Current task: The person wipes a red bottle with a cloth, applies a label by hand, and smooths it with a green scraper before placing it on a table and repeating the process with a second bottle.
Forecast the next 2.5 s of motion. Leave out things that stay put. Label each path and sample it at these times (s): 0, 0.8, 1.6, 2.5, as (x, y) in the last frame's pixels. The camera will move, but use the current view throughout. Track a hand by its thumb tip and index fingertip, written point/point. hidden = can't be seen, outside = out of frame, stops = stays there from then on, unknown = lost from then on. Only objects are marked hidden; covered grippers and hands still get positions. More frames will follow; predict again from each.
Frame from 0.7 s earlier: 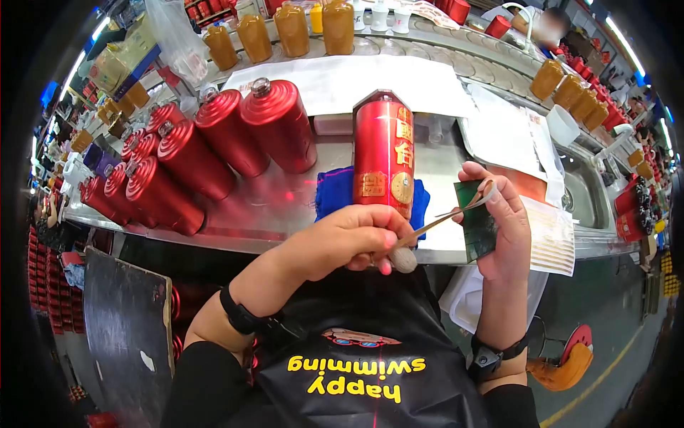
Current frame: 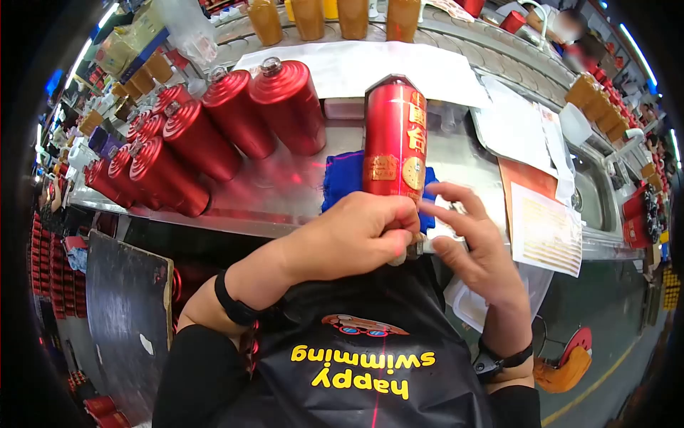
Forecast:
thin gold label strip: (422, 208) (391, 209) (387, 204) (395, 207)
left hand: (406, 234)/(408, 235) (372, 203)/(369, 208) (379, 216)/(359, 152) (375, 209)/(369, 201)
right hand: (431, 241)/(426, 212) (407, 212)/(420, 208) (409, 206)/(420, 206) (411, 208)/(424, 209)

